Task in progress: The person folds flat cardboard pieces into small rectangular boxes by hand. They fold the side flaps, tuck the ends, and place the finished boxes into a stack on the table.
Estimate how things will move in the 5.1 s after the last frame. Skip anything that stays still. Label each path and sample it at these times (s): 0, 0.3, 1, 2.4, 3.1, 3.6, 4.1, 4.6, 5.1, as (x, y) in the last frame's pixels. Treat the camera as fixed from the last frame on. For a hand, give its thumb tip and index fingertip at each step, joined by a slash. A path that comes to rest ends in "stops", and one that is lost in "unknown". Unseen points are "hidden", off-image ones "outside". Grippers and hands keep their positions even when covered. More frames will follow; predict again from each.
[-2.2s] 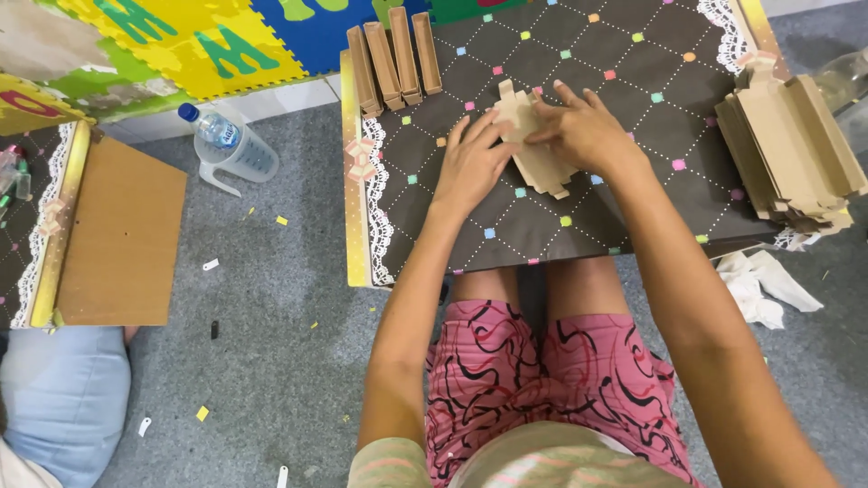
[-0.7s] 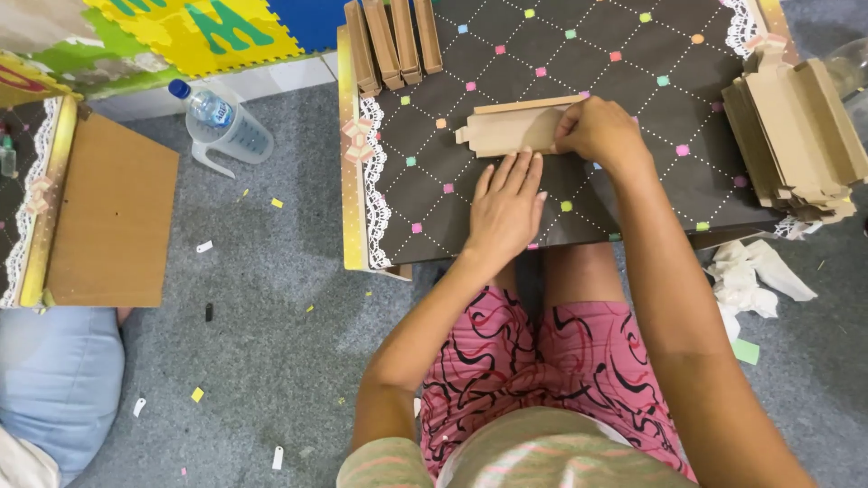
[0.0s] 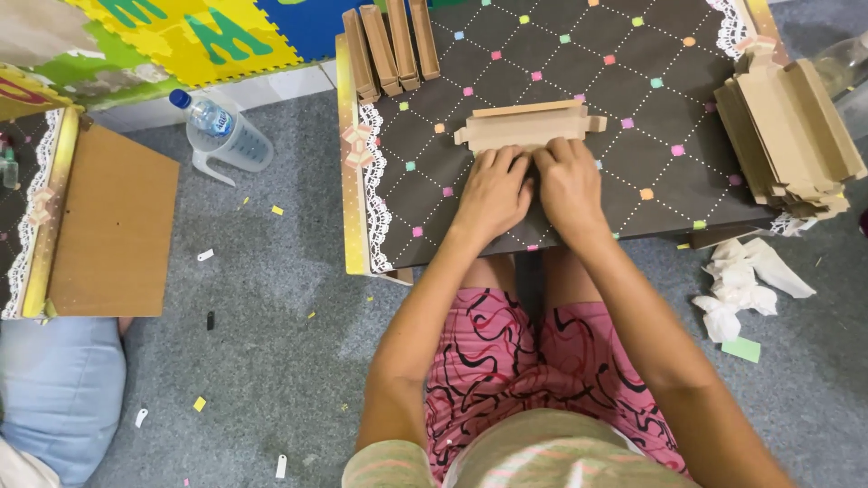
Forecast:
left hand: (531, 185)/(529, 158) (524, 186)/(527, 157) (519, 189)/(520, 154) (501, 161)/(496, 152) (502, 143)/(503, 136) (522, 164)/(512, 143) (486, 149)/(508, 117) (492, 146)/(509, 125) (501, 142)/(509, 132)
right hand: (535, 172)/(540, 159) (536, 168)/(535, 155) (533, 169)/(540, 149) (546, 152)/(553, 142) (545, 140)/(551, 129) (547, 156)/(549, 142) (560, 127)/(551, 99) (555, 126)/(544, 118) (553, 135)/(549, 122)

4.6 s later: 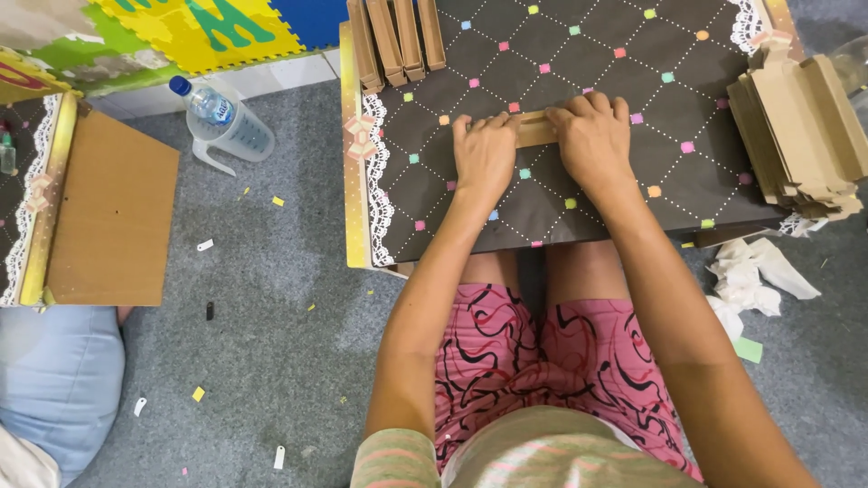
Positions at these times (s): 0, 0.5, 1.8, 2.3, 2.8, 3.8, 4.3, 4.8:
left hand: (497, 140)/(515, 118) (506, 136)/(514, 125) (494, 147)/(511, 138) (499, 141)/(510, 111) (502, 138)/(511, 133) (536, 158)/(525, 120) (536, 161)/(532, 122) (535, 157)/(524, 127)
right hand: (562, 121)/(551, 112) (559, 129)/(556, 116) (555, 110)/(551, 121) (562, 108)/(545, 108) (562, 119)/(555, 125) (539, 142)/(543, 116) (542, 148)/(547, 117) (552, 142)/(559, 138)

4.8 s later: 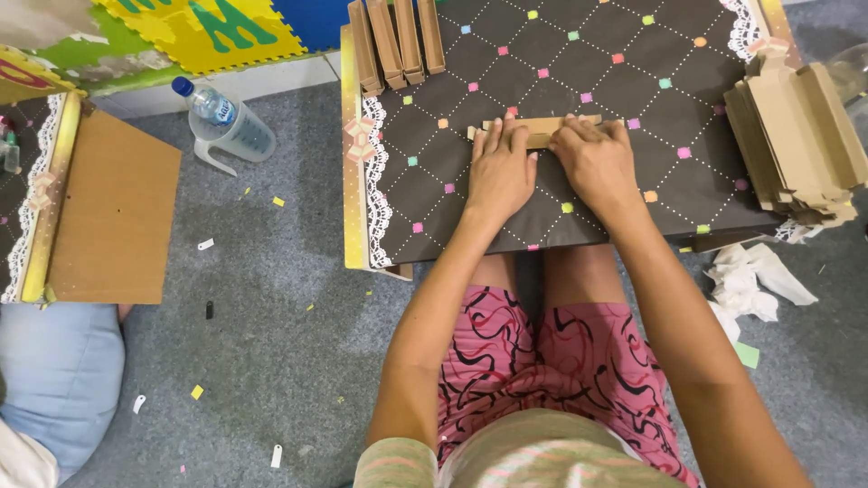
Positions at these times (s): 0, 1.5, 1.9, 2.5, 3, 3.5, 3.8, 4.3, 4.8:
small brown cardboard box blank: (541, 131) (541, 126) (540, 129) (535, 127) (538, 150) (536, 154) (536, 156) (537, 162) (539, 162)
left hand: (535, 159)/(524, 129) (525, 137)/(525, 136) (527, 136)/(526, 134) (529, 161)/(522, 135) (531, 148)/(531, 126) (534, 152)/(534, 104) stops
right hand: (552, 144)/(559, 140) (565, 118)/(553, 120) (564, 120)/(553, 121) (581, 95)/(584, 80) (543, 125)/(542, 98) (542, 123)/(541, 107) (542, 124)/(552, 93) (545, 113)/(542, 104) (548, 111)/(540, 111)

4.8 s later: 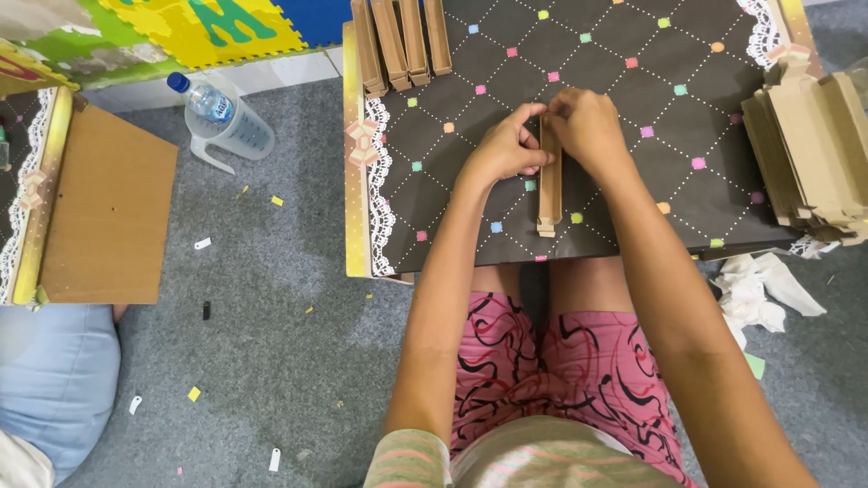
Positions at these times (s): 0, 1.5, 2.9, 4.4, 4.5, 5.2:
small brown cardboard box blank: (549, 171) (536, 130) (543, 158) (543, 161) (543, 162) (551, 161)
left hand: (547, 160)/(547, 112) (529, 157)/(529, 120) (537, 141)/(536, 103) (533, 149)/(545, 110) (534, 149)/(545, 112) (536, 147)/(538, 115)
right hand: (559, 118)/(550, 118) (543, 148)/(544, 122) (552, 126)/(545, 113) (566, 111)/(545, 123) (564, 112)/(548, 120) (548, 113)/(548, 102)

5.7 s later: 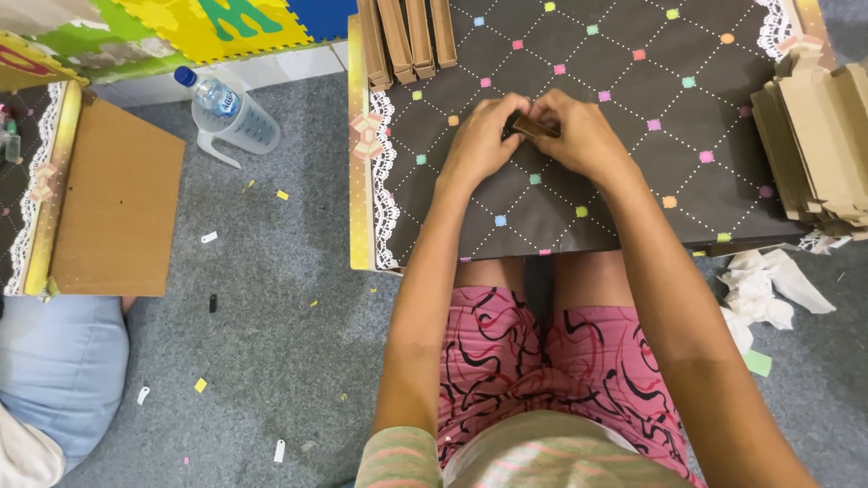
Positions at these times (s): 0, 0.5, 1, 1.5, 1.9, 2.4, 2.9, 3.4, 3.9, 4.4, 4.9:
small brown cardboard box blank: (545, 133) (555, 122) (552, 127) (538, 130) (525, 129) (541, 112) (573, 119) (564, 129) (551, 132) (539, 131) (535, 124)
left hand: (517, 140)/(524, 116) (518, 141)/(517, 138) (527, 136)/(532, 136) (524, 139)/(533, 141) (512, 138)/(530, 141) (532, 146)/(543, 142) (532, 149)/(535, 145) (522, 138)/(526, 140) (529, 138)/(533, 139) (527, 141)/(542, 141) (527, 138)/(542, 144)
right hand: (527, 135)/(534, 123) (535, 142)/(541, 132) (539, 137)/(552, 134) (540, 145)/(559, 141) (545, 169)/(557, 155) (550, 170)/(550, 162) (553, 152)/(552, 137) (556, 137)/(563, 131) (556, 147)/(574, 139) (551, 155)/(570, 146) (560, 169)/(564, 158)

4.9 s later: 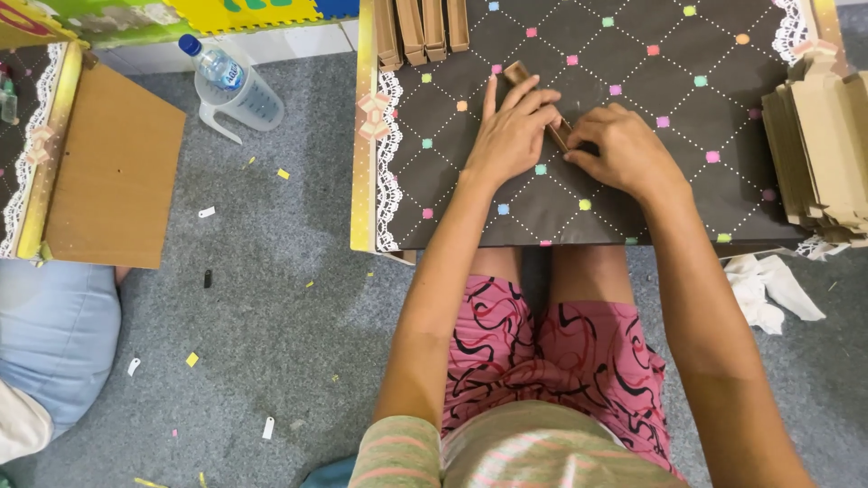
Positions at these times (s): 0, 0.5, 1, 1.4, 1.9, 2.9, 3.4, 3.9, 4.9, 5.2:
small brown cardboard box blank: (545, 111) (578, 95) (587, 121) (576, 119) (562, 123) (568, 94) (595, 108) (574, 124) (559, 103) (590, 97)
left hand: (536, 124)/(551, 132) (548, 134)/(547, 130) (539, 133)/(540, 136) (528, 127)/(529, 130) (545, 127)/(550, 129) (549, 135)/(556, 133) (553, 142)/(552, 136) (551, 138)/(554, 132) (539, 131)/(565, 117) (564, 144)/(558, 134)
right hand: (568, 158)/(573, 147) (548, 156)/(560, 131) (551, 132)/(558, 126) (585, 127)/(593, 120) (570, 137)/(581, 127) (559, 151)/(562, 139) (564, 134)/(570, 123) (569, 135)/(577, 131) (553, 156)/(574, 149) (565, 156)/(572, 135)

